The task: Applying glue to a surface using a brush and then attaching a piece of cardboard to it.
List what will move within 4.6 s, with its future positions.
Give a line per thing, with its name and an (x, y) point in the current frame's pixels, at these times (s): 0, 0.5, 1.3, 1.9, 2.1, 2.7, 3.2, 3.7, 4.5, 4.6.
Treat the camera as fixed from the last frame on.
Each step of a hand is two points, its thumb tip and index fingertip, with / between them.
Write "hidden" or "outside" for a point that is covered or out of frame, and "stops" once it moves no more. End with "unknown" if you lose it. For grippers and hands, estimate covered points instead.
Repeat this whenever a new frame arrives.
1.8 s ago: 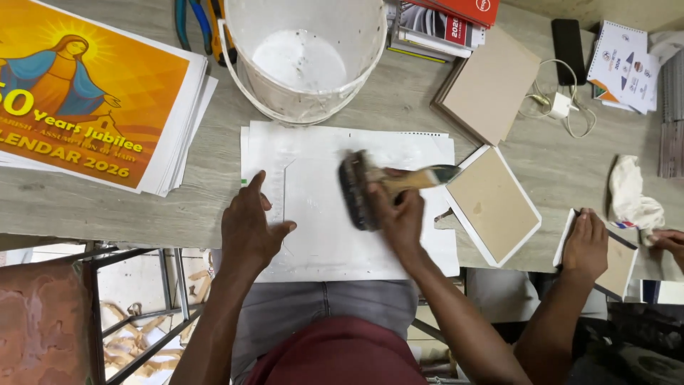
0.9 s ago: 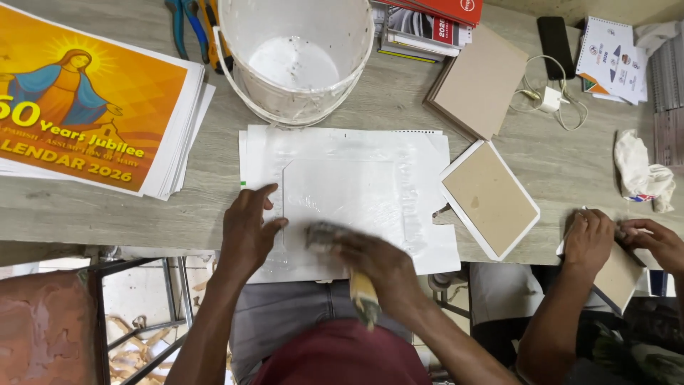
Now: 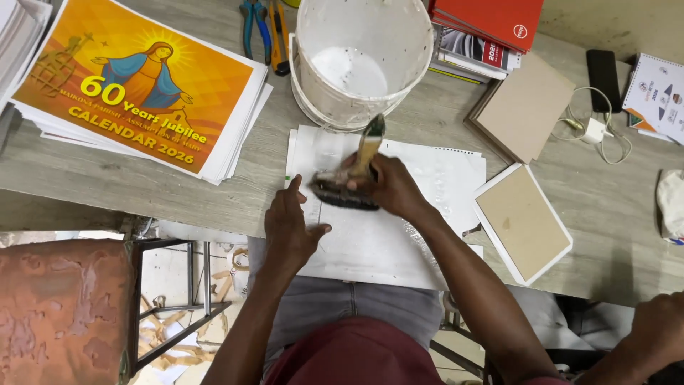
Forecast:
wide glue brush with wooden handle: (357, 171) (454, 183) (488, 242) (352, 301) (392, 180) (401, 125) stops
brown cardboard piece: (524, 107) (524, 107) (524, 107) (524, 107) (524, 107) (533, 96) (664, 144) (391, 216) (384, 215) (383, 215)
left hand: (324, 228)/(297, 178) (322, 218)/(302, 180) (323, 210)/(308, 178) (324, 205)/(315, 183) (315, 198)/(305, 179) (314, 200)/(313, 187) (330, 213)/(316, 180) (324, 231)/(327, 189) stops
right hand: (344, 186)/(345, 164) (435, 177)/(455, 181) (469, 227)/(478, 261) (359, 299)/(336, 292) (393, 188)/(395, 176) (490, 139)/(514, 111) outside (442, 224)/(455, 210) (430, 231)/(436, 212) (430, 232)/(433, 212)

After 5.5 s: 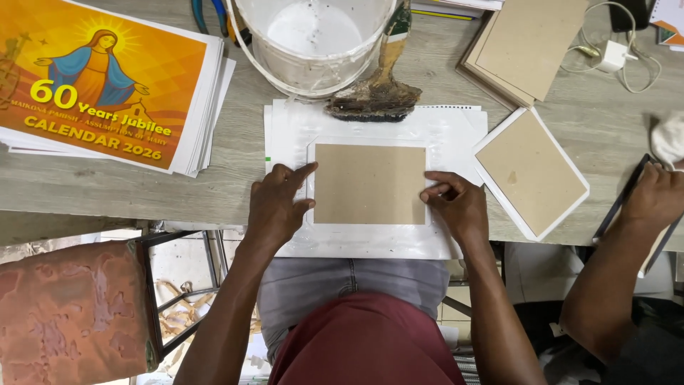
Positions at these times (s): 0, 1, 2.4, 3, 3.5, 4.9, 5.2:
left hand: (309, 202)/(313, 168) (310, 203)/(313, 168) (310, 202)/(313, 168) (309, 202)/(312, 168) (308, 202)/(311, 168) (351, 191)/(359, 187) (351, 236)/(360, 207)
right hand: (423, 199)/(425, 177) (422, 198)/(425, 177) (420, 199)/(423, 178) (422, 196)/(422, 177) (420, 196)/(421, 177) (365, 231)/(366, 212) (364, 235)/(367, 216)

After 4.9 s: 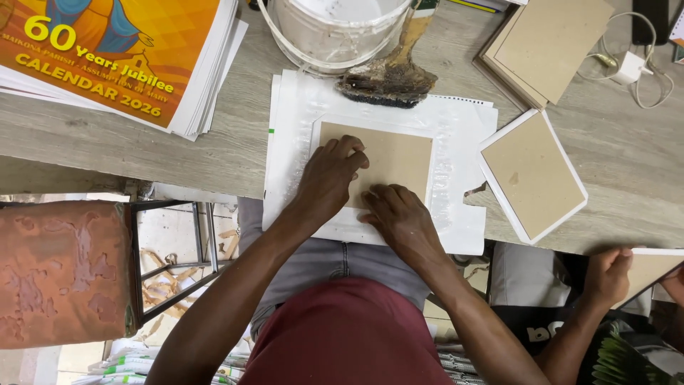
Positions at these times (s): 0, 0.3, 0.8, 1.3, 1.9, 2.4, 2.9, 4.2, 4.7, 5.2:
wide glue brush with wooden handle: (395, 64) (395, 64) (395, 64) (395, 64) (395, 64) (395, 64) (395, 64) (388, 97) outside outside
brown cardboard piece: (374, 168) (374, 168) (374, 168) (374, 168) (435, 144) (525, 193) (402, 216) (606, 153) stops
cover sheet, white with dark printed side: (374, 168) (374, 168) (374, 168) (374, 168) (434, 144) (525, 193) (403, 216) (606, 153) stops
left hand: (353, 175)/(362, 171) (348, 219)/(362, 191) (348, 215)/(355, 198) (348, 212)/(350, 201) (352, 225)/(355, 218) (400, 238)/(403, 215) (350, 235)/(345, 215) (292, 161)/(294, 151) (292, 164)/(297, 157) (294, 163)/(299, 158)
right hand: (363, 217)/(366, 198) (362, 220)/(367, 201) (366, 221)/(369, 204) (356, 214)/(353, 204) (463, 197)/(457, 195) (577, 243)/(567, 232) (459, 238)/(468, 233) (399, 109)/(389, 95) outside outside

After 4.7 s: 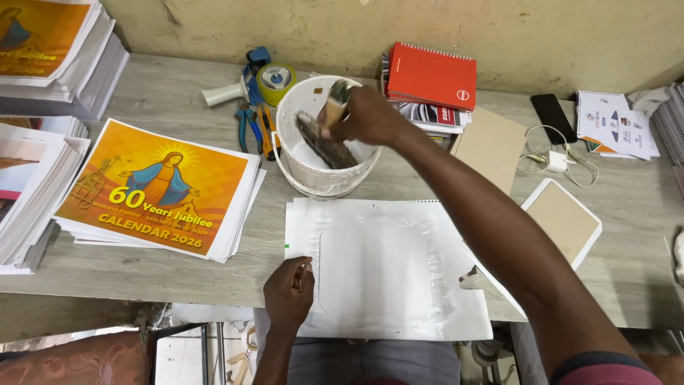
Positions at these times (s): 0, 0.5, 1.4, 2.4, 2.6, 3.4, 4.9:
wide glue brush with wooden handle: (329, 128) (370, 92) (347, 229) (382, 344) (385, 322) (367, 289) (370, 336)
left hand: (307, 268)/(311, 261) (309, 267)/(313, 262) (326, 284)/(302, 263) (329, 285)/(315, 267) (327, 284)/(320, 271) (295, 269)/(296, 248) (321, 269)/(301, 245)
right hand: (324, 135)/(324, 124) (379, 82)/(376, 73) (341, 238)/(348, 223) (493, 256)/(496, 246) (533, 251)/(502, 252) (554, 250)/(549, 241) (368, 340)/(356, 322)

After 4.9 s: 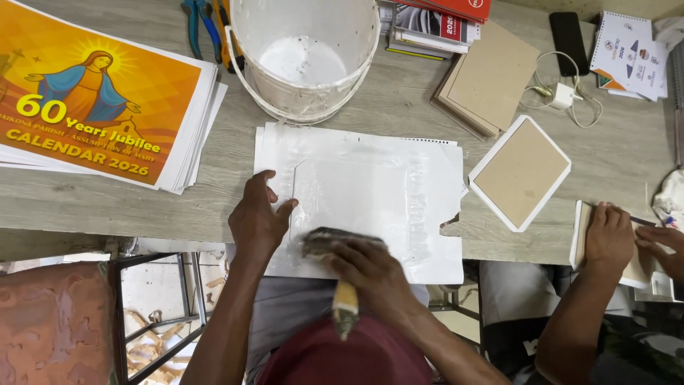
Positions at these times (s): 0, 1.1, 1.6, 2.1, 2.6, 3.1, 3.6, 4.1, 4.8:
wide glue brush with wooden handle: (344, 273) (356, 113) stops
brown cardboard piece: (493, 75) (495, 67) (600, 98) (360, 217) (370, 224) (357, 211) (354, 209) stops
left hand: (294, 203)/(271, 176) (281, 204)/(273, 187) (253, 197)/(255, 181) (307, 223)/(309, 213) (304, 225)/(316, 213) (299, 216)/(302, 191) stops
right hand: (342, 276)/(330, 258) (461, 98)/(473, 92) outside/(670, 125) (435, 224)/(425, 216) (423, 233)/(428, 210) (400, 233)/(416, 214) (404, 230)/(410, 214) stops

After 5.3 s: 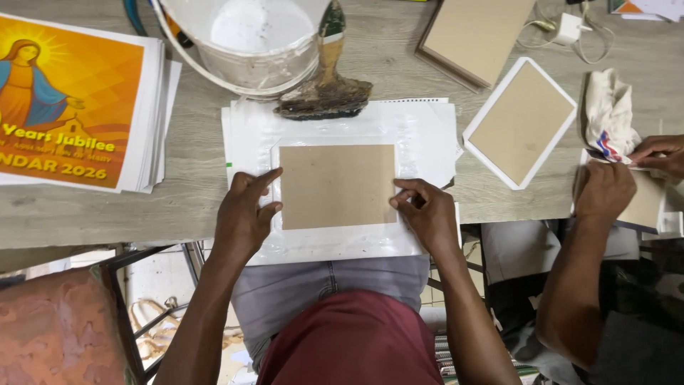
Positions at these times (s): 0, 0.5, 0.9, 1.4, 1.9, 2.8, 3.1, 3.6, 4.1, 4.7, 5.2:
brown cardboard piece: (338, 186) (337, 188) (337, 186) (337, 186) (337, 186) (337, 186) (337, 186) (337, 186) (462, 134) (542, 140) (542, 140)
cover sheet, white with dark printed side: (338, 186) (338, 186) (338, 186) (338, 186) (338, 186) (338, 186) (338, 186) (338, 186) (462, 134) (542, 140) (542, 140)
left hand: (275, 204)/(277, 172) (276, 203)/(277, 173) (274, 203)/(276, 173) (275, 202)/(277, 173) (300, 199)/(313, 186) (329, 218)/(332, 197) (330, 234)/(334, 215) (343, 269)/(342, 262) (334, 251)/(339, 252) (284, 203)/(281, 183) (290, 215)/(265, 177)
right hand: (392, 204)/(393, 185) (393, 204)/(395, 185) (391, 204)/(392, 184) (391, 203)/(393, 185) (364, 203)/(359, 199) (349, 233)/(343, 219) (349, 230)/(345, 220) (341, 227)/(335, 229) (496, 178)/(492, 178) (508, 185)/(504, 176) (457, 216)/(462, 198)

